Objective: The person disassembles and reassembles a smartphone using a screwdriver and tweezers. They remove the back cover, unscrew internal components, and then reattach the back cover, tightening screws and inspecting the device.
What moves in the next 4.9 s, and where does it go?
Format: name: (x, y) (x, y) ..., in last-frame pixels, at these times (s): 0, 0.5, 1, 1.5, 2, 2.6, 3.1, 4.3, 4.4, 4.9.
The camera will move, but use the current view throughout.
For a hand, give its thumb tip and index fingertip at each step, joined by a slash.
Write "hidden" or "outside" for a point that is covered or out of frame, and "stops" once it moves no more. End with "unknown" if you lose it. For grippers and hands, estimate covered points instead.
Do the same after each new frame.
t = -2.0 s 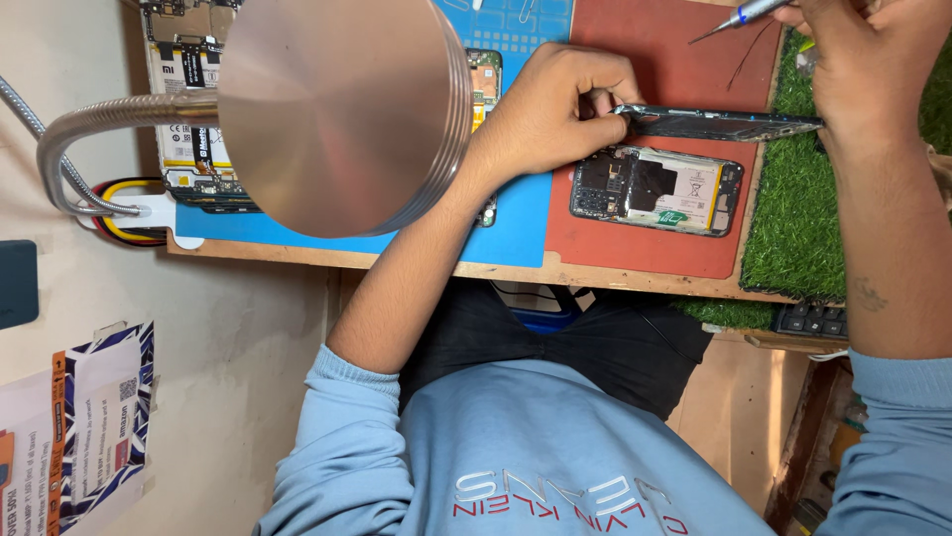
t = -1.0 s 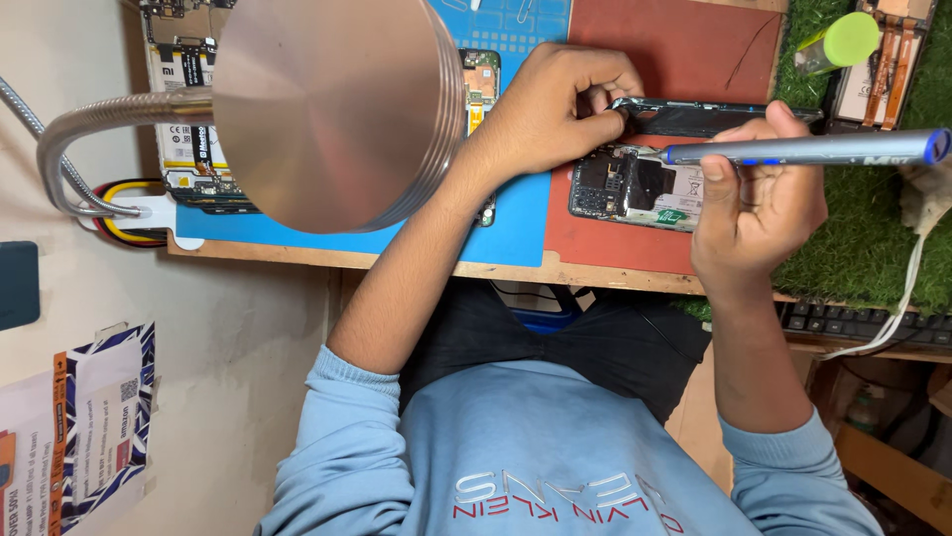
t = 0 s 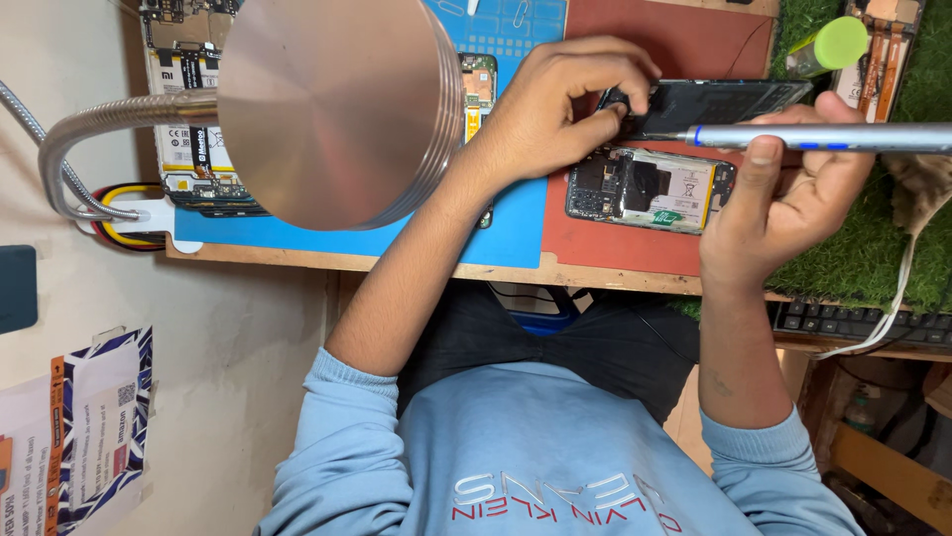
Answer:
silver and blue electric screwdriver: (826, 137) (831, 128) (832, 124) (833, 124) (833, 121) (827, 120) (825, 126) (752, 146) (748, 145) (723, 125)
phone back cover with colorful print: (705, 107) (708, 106) (709, 105) (708, 105) (708, 104) (703, 104) (699, 109) (695, 120) (692, 119) (676, 113)
left hand: (611, 115)/(633, 100) (630, 133)/(645, 113) (637, 133)/(645, 117) (639, 129)/(644, 117) (639, 130)/(644, 116) (636, 130)/(641, 116) (635, 133)/(642, 112) (610, 130)/(647, 106) (611, 130)/(648, 106) (612, 122)/(654, 99)
right hand: (766, 142)/(818, 113) (779, 136)/(828, 104) (775, 132)/(828, 100) (781, 131)/(828, 101) (781, 131)/(828, 99) (774, 129)/(822, 96) (761, 130)/(820, 98) (677, 152)/(722, 115) (671, 150)/(715, 116) (649, 139)/(688, 126)

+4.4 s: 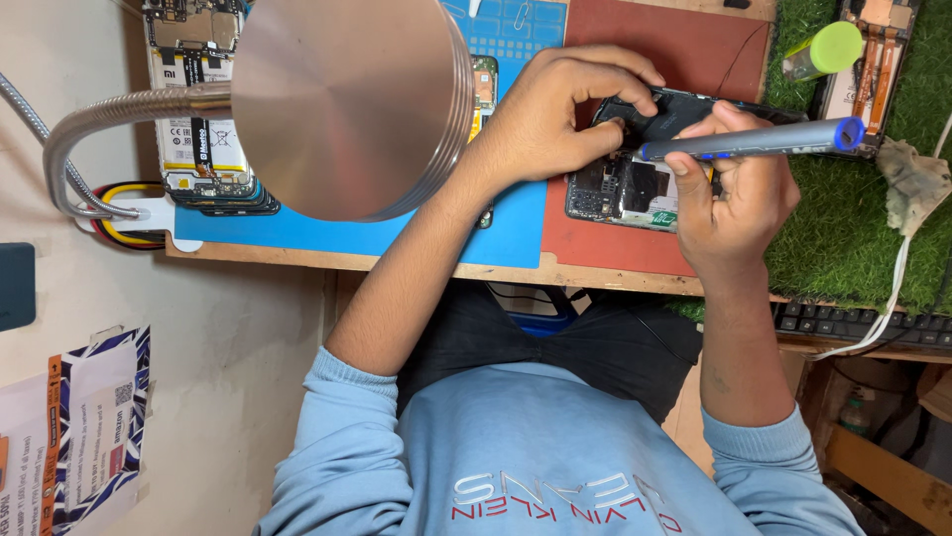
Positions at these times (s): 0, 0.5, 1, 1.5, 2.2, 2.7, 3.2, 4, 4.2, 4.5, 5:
silver and blue electric screwdriver: (747, 143) (721, 121) (720, 122) (827, 145) (836, 195) (818, 198) (855, 209) stops
phone back cover with colorful print: (690, 119) (674, 114) (665, 114) (692, 125) (699, 125) (699, 127) (702, 122) (701, 148) (685, 162) (667, 185) (660, 203)
left hand: (610, 131)/(647, 106) (611, 122)/(653, 100) (609, 117)/(658, 74) (620, 115)/(654, 73) (619, 112)/(648, 78) (615, 111)/(646, 84) (615, 111)/(646, 85) (623, 130)/(651, 115) (612, 164)/(654, 131) (597, 215)/(621, 144) (586, 238)/(603, 150)
right hand: (670, 150)/(713, 116) (648, 139)/(686, 126) (643, 143)/(681, 131) (742, 145)/(757, 138) (807, 235)/(823, 229) (801, 218)/(814, 203) (638, 166)/(619, 154) (763, 166)/(781, 135) (772, 183)/(758, 167) (741, 202)/(738, 196) (713, 240)/(710, 216)

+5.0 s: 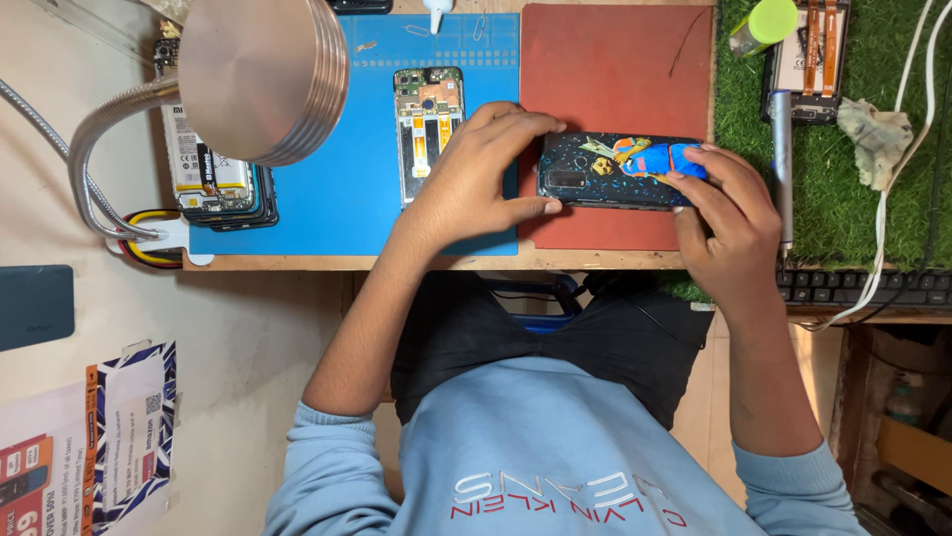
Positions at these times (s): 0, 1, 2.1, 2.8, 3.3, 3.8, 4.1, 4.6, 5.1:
phone back cover with colorful print: (622, 170) (622, 171) (633, 146) (629, 131) (606, 128) (617, 123) (624, 126) (637, 129) (651, 133)
smartphone body with black screen: (617, 205) hidden (625, 167) (623, 148) (604, 144) (626, 172) (606, 249) (624, 181) (636, 163)
left hand: (555, 210)/(557, 125) (559, 207)/(548, 150) (572, 180)/(567, 130) (571, 140)/(567, 122) (571, 146)/(558, 129) (584, 177)/(590, 145) (566, 227)/(594, 205) (585, 174)/(612, 137) (610, 155)/(632, 124)
right hand: (684, 202)/(674, 177) (665, 210)/(670, 189) (675, 183)/(684, 156) (674, 152)/(683, 133) (622, 159)/(634, 121) (662, 161)/(663, 148) (645, 238)/(638, 224) (663, 187)/(666, 164) (680, 164)/(691, 124)

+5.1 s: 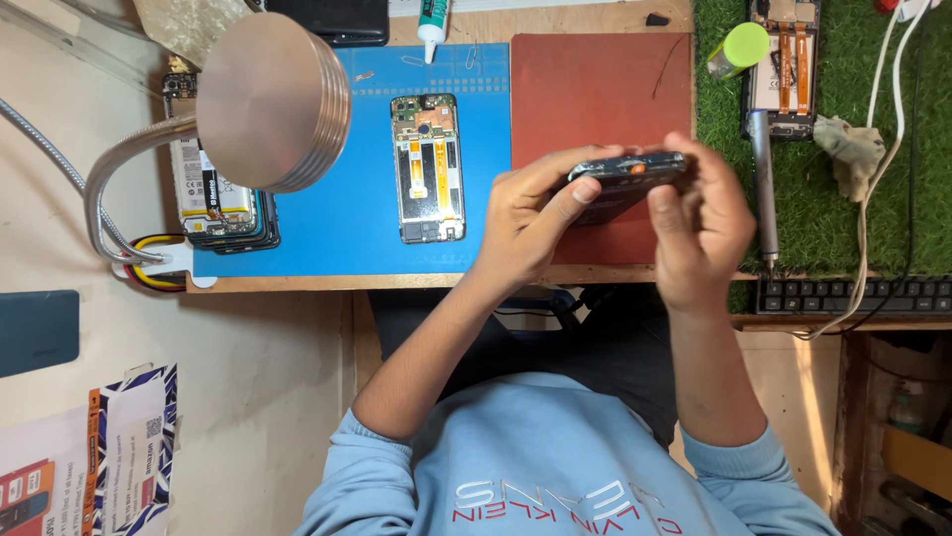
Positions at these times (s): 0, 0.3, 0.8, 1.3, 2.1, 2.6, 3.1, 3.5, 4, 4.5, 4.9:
smartphone body with black screen: (619, 188) (616, 188) (620, 189) (620, 187) (620, 198) (597, 178) (592, 262) (591, 270) (593, 270) (595, 261) (598, 243)
left hand: (590, 182)/(609, 153) (593, 177)/(615, 152) (592, 174)/(613, 154) (592, 168)/(608, 152) (620, 181)/(630, 152) (574, 143)/(579, 116) (586, 215)/(577, 173) (592, 229)/(582, 190) (596, 226)/(585, 193) (587, 217)/(573, 183) (581, 200)/(566, 166)
right hand: (657, 189)/(666, 152) (662, 169)/(665, 148) (658, 170)/(666, 156) (650, 167)/(663, 152) (629, 172)/(654, 148) (610, 190)/(628, 174) (620, 233)/(657, 185) (623, 223)/(638, 194) (626, 223)/(639, 193) (620, 222)/(648, 211) (610, 217)/(634, 215)

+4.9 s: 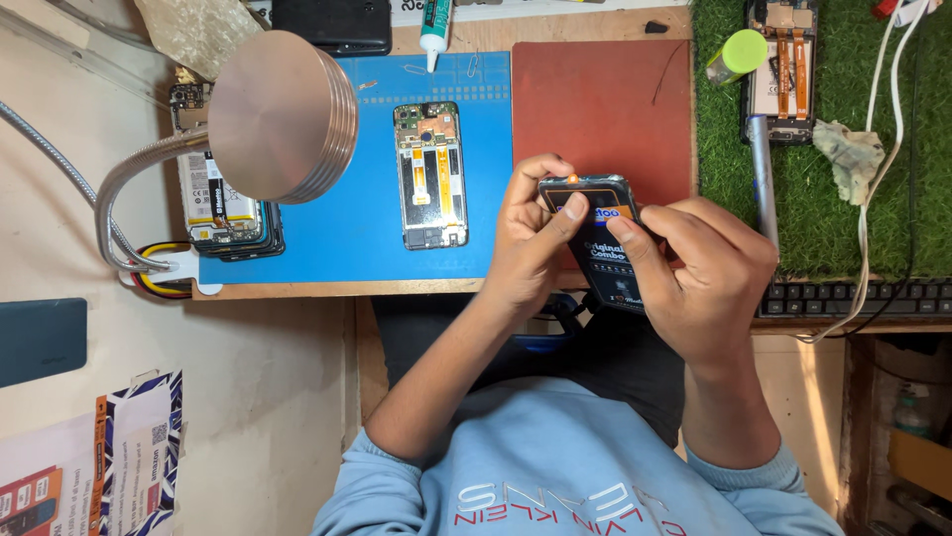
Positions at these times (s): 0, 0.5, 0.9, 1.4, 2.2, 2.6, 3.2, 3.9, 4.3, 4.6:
phone back cover with colorful print: hidden (620, 192) (603, 185) (614, 191) (610, 195) (642, 219) (657, 222) (708, 180) (685, 180) (676, 180)
smartphone body with black screen: (602, 244) (613, 205) (601, 198) (607, 202) (611, 208) (633, 229) (645, 235) (691, 216) (661, 210) (652, 209)
left hand: (585, 202)/(570, 168) (586, 180)/(596, 164) (582, 184)/(581, 164) (587, 186)/(588, 169) (594, 200)/(594, 182) (623, 217)/(638, 200) (638, 220)/(649, 210) (671, 200)/(685, 167) (657, 189)/(674, 156) (650, 185)/(664, 160)
right hand: (614, 218)/(639, 216) (609, 205)/(624, 184) (613, 199)/(621, 185) (621, 206)/(634, 185) (647, 227)/(657, 208) (647, 227)/(661, 208) (654, 229)/(671, 213) (708, 205)/(729, 191) (668, 190)/(694, 177) (666, 187)/(687, 173)

